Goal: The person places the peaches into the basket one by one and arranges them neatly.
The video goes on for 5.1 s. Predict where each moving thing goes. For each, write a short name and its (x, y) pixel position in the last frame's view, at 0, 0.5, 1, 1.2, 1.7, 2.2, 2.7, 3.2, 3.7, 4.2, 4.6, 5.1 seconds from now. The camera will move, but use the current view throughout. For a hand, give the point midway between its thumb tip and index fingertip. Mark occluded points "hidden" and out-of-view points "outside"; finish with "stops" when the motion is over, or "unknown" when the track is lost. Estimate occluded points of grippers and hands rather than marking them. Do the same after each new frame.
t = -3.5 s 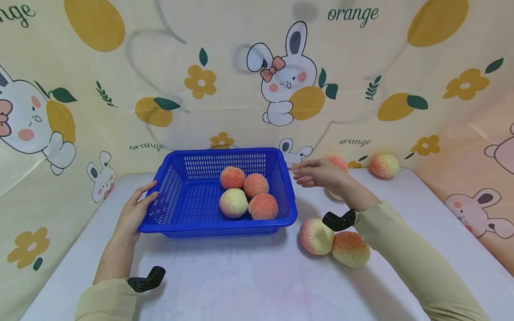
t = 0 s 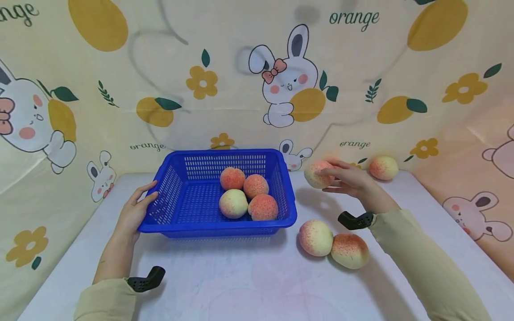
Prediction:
yellow-pink peach: (320, 174) (303, 165) (284, 159) (275, 160) (257, 163) (243, 167) (225, 176) (206, 186) (199, 199) (198, 211) (188, 203) (181, 213)
right hand: (325, 164) (311, 156) (293, 151) (284, 151) (265, 154) (250, 159) (231, 169) (211, 180) (203, 196) (203, 206) (203, 203) (222, 190)

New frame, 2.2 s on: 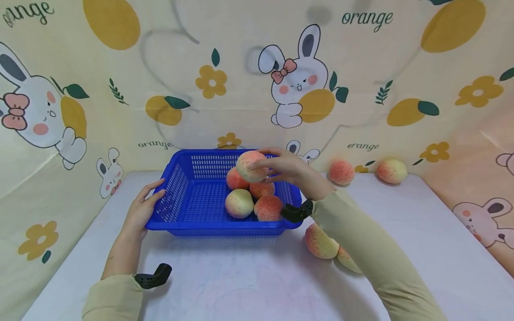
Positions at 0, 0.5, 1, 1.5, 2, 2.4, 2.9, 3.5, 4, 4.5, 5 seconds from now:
yellow-pink peach: (252, 167) (234, 175) (214, 186) (207, 199) (205, 210) (196, 202) (189, 212) stops
right hand: (258, 159) (238, 169) (218, 180) (210, 195) (209, 205) (210, 202) (229, 189) (258, 178) (281, 173) (300, 173) (308, 185)

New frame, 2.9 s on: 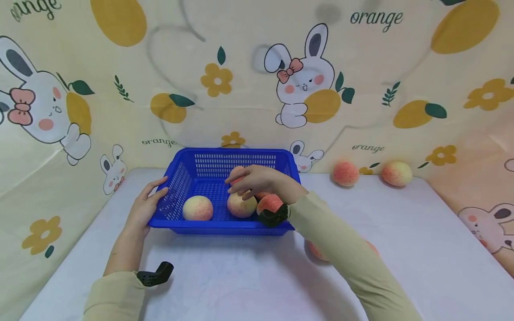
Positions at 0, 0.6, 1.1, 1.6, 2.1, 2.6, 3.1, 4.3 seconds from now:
yellow-pink peach: (316, 251) (316, 251) (316, 251) (316, 251) (316, 251) (316, 251) (316, 251) (328, 243)
right hand: (232, 189) (262, 178) (285, 173) (304, 174) (312, 186) (317, 202) (318, 218) (324, 237)

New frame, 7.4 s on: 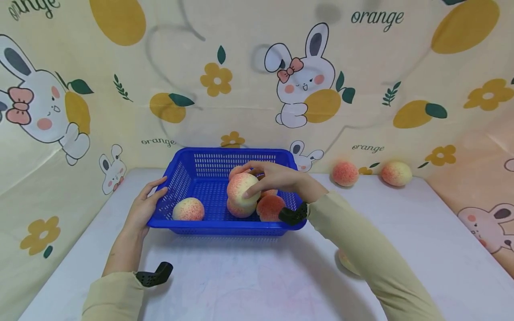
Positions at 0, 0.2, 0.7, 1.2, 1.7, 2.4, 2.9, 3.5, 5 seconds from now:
yellow-pink peach: (243, 190) (237, 190) (219, 209) stops
right hand: (244, 185) (238, 186) (225, 193) (232, 190) (265, 187) (294, 185) (317, 190) (336, 202) (358, 242)

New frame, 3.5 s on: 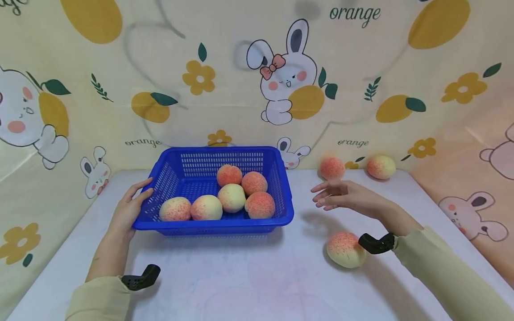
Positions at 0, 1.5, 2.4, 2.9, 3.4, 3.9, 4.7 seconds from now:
yellow-pink peach: (346, 250) (346, 250) (345, 246) (329, 230) (320, 211) (318, 194) (309, 173)
right hand: (322, 197) (344, 236) (345, 241) (333, 224) (324, 206) (323, 188) (312, 168)

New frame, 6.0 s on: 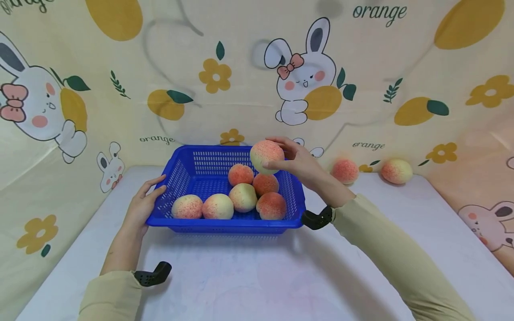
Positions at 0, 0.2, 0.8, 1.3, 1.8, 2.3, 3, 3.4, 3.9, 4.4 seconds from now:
yellow-pink peach: (267, 157) (258, 155) (238, 156) (228, 163) (220, 175) (217, 184) (216, 189) stops
right hand: (270, 152) (261, 150) (241, 151) (228, 158) (220, 170) (215, 180) (224, 179) (239, 165) (267, 157) (289, 154)

